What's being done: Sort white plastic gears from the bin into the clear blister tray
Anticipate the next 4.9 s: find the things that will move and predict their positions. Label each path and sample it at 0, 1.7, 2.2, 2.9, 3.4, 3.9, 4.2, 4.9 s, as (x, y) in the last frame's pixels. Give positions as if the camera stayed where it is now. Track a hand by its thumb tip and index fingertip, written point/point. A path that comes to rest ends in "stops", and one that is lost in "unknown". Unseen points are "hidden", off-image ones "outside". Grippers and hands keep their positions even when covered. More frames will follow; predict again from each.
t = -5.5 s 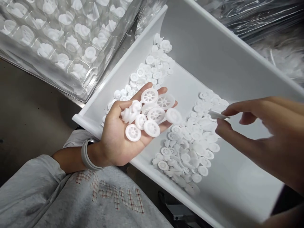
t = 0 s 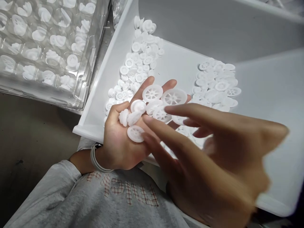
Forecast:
white plastic gear: hidden (158, 130) (157, 130) (220, 142) hidden hidden hidden hidden
left hand: (135, 97)/(155, 74) (135, 102)/(152, 75) (136, 103)/(156, 75) (133, 102)/(150, 75) (132, 100)/(150, 74) (129, 100)/(145, 74) (130, 100)/(145, 76) (135, 101)/(157, 77)
right hand: (156, 132)/(154, 118) (184, 183)/(170, 153) unknown

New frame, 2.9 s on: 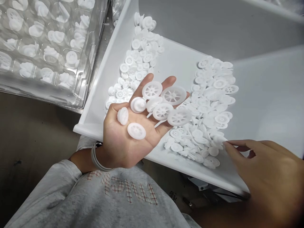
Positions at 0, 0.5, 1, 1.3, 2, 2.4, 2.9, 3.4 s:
left hand: (135, 100)/(152, 72) (134, 97)/(152, 71) (131, 97)/(147, 71) (131, 97)/(146, 73) (137, 99)/(159, 73) (141, 97)/(156, 74) (144, 96)/(166, 70) (143, 96)/(165, 68)
right hand: (234, 143)/(224, 149) (168, 121)/(177, 108) (161, 136)/(165, 129) (176, 131)/(171, 130) (188, 135)/(194, 128) (175, 128)/(174, 121) (171, 133)/(165, 125) (183, 129)/(180, 119)

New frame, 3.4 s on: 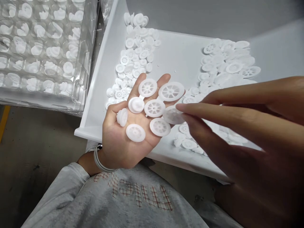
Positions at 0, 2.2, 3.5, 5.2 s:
handful of white plastic gears: (150, 108) (145, 112) (144, 111) (154, 112)
left hand: (133, 95)/(152, 66) (137, 104)/(167, 77) (131, 104)/(157, 70) (129, 100)/(157, 68)
right hand: (180, 124)/(174, 115) (152, 124)/(146, 105) (160, 140)/(145, 127) (182, 128)/(209, 104)

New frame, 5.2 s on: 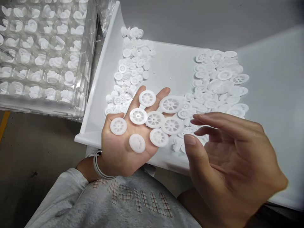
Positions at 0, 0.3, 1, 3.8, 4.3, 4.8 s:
left hand: (127, 107)/(151, 79) (126, 109)/(152, 80) (128, 109)/(154, 81) (126, 110)/(151, 83) (126, 109)/(153, 86) (126, 108)/(156, 87)

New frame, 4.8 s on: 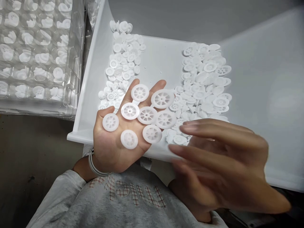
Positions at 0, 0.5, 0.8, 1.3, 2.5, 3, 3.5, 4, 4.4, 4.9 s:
handful of white plastic gears: (142, 115) (145, 117) (141, 118) (141, 124) (147, 129) hidden hidden hidden hidden hidden
bunch of four white plastic gears: hidden hidden hidden hidden (251, 119) (193, 124) (206, 122) (195, 120) (198, 126) (196, 127)
left hand: (117, 101)/(144, 78) (120, 100)/(148, 75) (131, 103)/(155, 83) (143, 109)/(153, 114) (153, 108)/(165, 105) (173, 133)/(196, 103) (175, 136)/(198, 124) (184, 142)/(208, 123) (163, 132)/(181, 115) (168, 124)/(160, 119)

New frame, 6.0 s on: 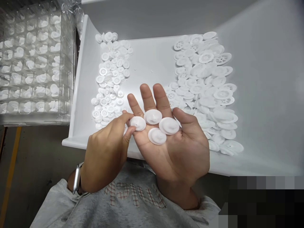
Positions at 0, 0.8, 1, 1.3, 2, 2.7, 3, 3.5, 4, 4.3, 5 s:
bunch of four white plastic gears: (154, 125) (157, 127) (154, 128) (155, 129) (153, 125) (144, 115) (173, 126) (157, 123) (153, 123) (155, 123) (155, 124)
left hand: (134, 126)/(132, 118) (128, 128)/(137, 119) (128, 112)/(130, 111) (145, 120)/(132, 116) (130, 115)/(138, 111) (153, 124)/(140, 134) (151, 121)/(147, 123) (140, 128)/(144, 122) (148, 143)/(155, 129) (149, 143)/(158, 134) (163, 141)/(148, 146)
right hand: (173, 103)/(163, 85) (176, 104)/(165, 85) (175, 104)/(162, 89) (165, 106)/(157, 92) (175, 104)/(151, 86) (171, 105)/(146, 89) (174, 105)/(150, 90) (173, 109)/(159, 87) (168, 110)/(160, 88) (168, 110)/(161, 87) (180, 108)/(161, 85)

